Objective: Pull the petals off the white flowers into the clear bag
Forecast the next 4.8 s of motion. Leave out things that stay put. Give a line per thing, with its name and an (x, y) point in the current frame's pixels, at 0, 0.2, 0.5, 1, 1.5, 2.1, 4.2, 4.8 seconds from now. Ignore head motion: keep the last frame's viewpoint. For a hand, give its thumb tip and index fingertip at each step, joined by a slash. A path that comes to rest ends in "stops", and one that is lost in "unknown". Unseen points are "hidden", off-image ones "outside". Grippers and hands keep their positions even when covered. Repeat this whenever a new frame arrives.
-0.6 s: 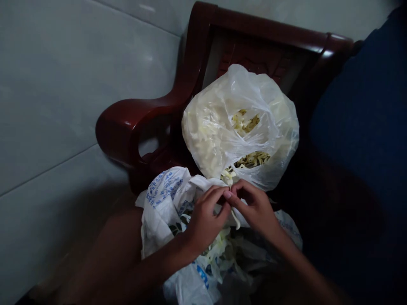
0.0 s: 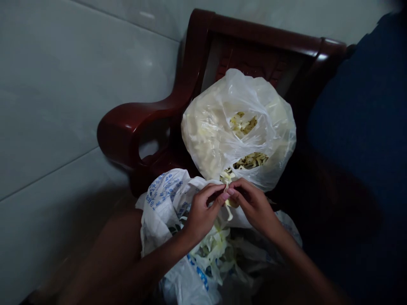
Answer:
white flower: (228, 198) (223, 190) (187, 166) (228, 187) (225, 191) (193, 171) (174, 167) (216, 180)
left hand: (229, 196)/(231, 188) (218, 187)/(221, 183) (187, 166)/(188, 162) (227, 198)/(231, 186) (218, 187)/(220, 184) (188, 169)/(188, 166) (177, 164)/(179, 165) (214, 188)/(222, 180)
right hand: (232, 192)/(229, 193) (237, 193)/(234, 196) (265, 183)/(266, 190) (229, 191)/(229, 192) (235, 192)/(232, 195) (255, 187)/(260, 198) (275, 184)/(272, 184) (218, 190)/(218, 188)

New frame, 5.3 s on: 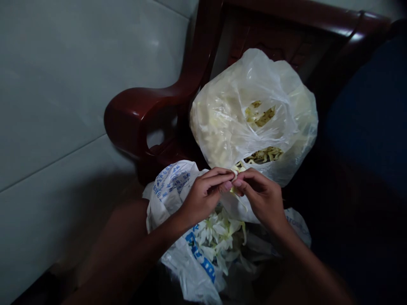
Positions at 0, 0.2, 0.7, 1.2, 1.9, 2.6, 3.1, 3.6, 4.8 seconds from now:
white flower: (233, 180) (233, 183) (229, 190) (186, 161) hidden hidden hidden hidden hidden
white flower: hidden hidden hidden hidden hidden (262, 180) (244, 215) (271, 197) (264, 206)
left hand: (232, 184)/(243, 179) (232, 184)/(243, 181) (229, 181)/(238, 178) (181, 155)/(183, 156) (210, 223)/(214, 224) (233, 205)/(235, 203) (251, 207)/(243, 202) (283, 201)/(266, 197) (264, 191)/(254, 191)
right hand: (236, 182)/(235, 182) (237, 184)/(235, 183) (235, 183)/(232, 180) (280, 187)/(284, 188) (237, 173)/(238, 163) (267, 173)/(256, 177) (254, 219)/(234, 216) (274, 205)/(265, 187) (261, 203)/(260, 192)

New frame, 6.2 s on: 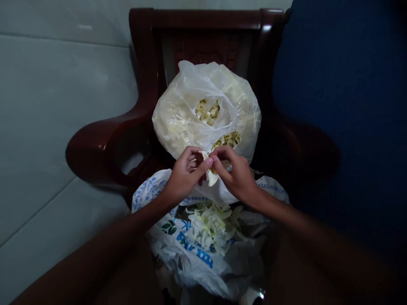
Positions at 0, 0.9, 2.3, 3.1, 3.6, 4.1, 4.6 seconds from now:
white flower: (210, 169) (206, 178) (211, 182) (189, 158) (193, 168) (211, 180) (213, 185)
long white flower petals: hidden hidden hidden (263, 131) (216, 183) hidden hidden
left hand: (212, 161)/(203, 155) (208, 167)/(203, 163) (211, 172)/(207, 171) (185, 159)/(181, 158) (190, 159)/(186, 157) (208, 171)/(208, 171) (209, 174)/(212, 176)
right hand: (213, 160)/(210, 158) (209, 173)/(209, 174) (211, 176)/(211, 178) (267, 128)/(272, 134) (217, 174)/(215, 170) (214, 179)/(213, 172) (213, 180)/(214, 177)

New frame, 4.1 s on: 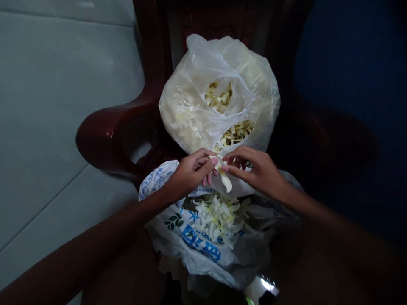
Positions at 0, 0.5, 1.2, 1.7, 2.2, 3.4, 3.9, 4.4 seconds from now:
white flower: (221, 172) (224, 177) (222, 172) (213, 153) (216, 159) (225, 181) (222, 177) (206, 156)
white petals with thin stem: hidden hidden hidden (256, 135) (308, 120) hidden hidden hidden
left hand: (218, 162)/(218, 162) (219, 165)/(222, 168) (222, 166)/(220, 163) (206, 150)/(200, 149) (211, 153)/(206, 152) (223, 168)/(222, 170) (221, 166)/(219, 170) (204, 149)/(200, 152)
right hand: (225, 171)/(224, 163) (224, 173)/(224, 169) (224, 164)/(222, 167) (268, 130)/(267, 133) (300, 115)/(311, 113) (221, 175)/(223, 172) (223, 170)/(220, 171) (272, 131)/(275, 134)

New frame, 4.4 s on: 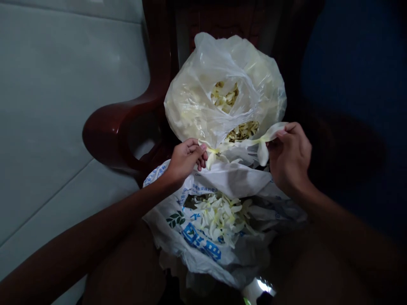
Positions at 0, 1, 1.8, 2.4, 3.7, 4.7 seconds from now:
white flower: (211, 154) (228, 176) (228, 174) (222, 174) (225, 165) (228, 169)
left hand: (209, 147)/(205, 151) (227, 163)/(224, 170) (226, 164)/(223, 165) (226, 171)/(223, 178) (227, 162)/(224, 168) (227, 161)/(224, 160)
right hand: (280, 131)/(283, 135) (224, 177)/(225, 170) (229, 168)/(228, 170) (225, 176)/(227, 182) (227, 172)/(225, 172) (229, 165)/(225, 169)

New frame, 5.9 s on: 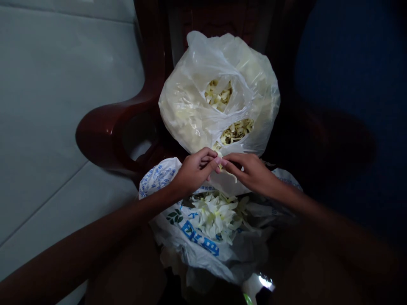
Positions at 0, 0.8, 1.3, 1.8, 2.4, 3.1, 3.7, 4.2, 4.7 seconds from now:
white flower: (222, 165) (202, 154) (212, 162) (226, 172) (220, 168) (220, 168) (218, 165) (222, 174) (216, 172)
left hand: (222, 161)/(220, 162) (203, 148)/(200, 150) (209, 152)/(207, 154) (221, 161)/(220, 163) (220, 159)/(217, 160) (219, 158)/(217, 158) (221, 161)/(219, 165) (222, 160)/(213, 160) (222, 160)/(221, 170)
right hand: (224, 164)/(221, 171) (261, 150)/(260, 165) (236, 165)/(242, 171) (222, 168)/(226, 162) (222, 163)/(217, 163) (223, 162)/(220, 162) (219, 172)/(218, 177) (220, 164)/(218, 173) (230, 162)/(235, 169)

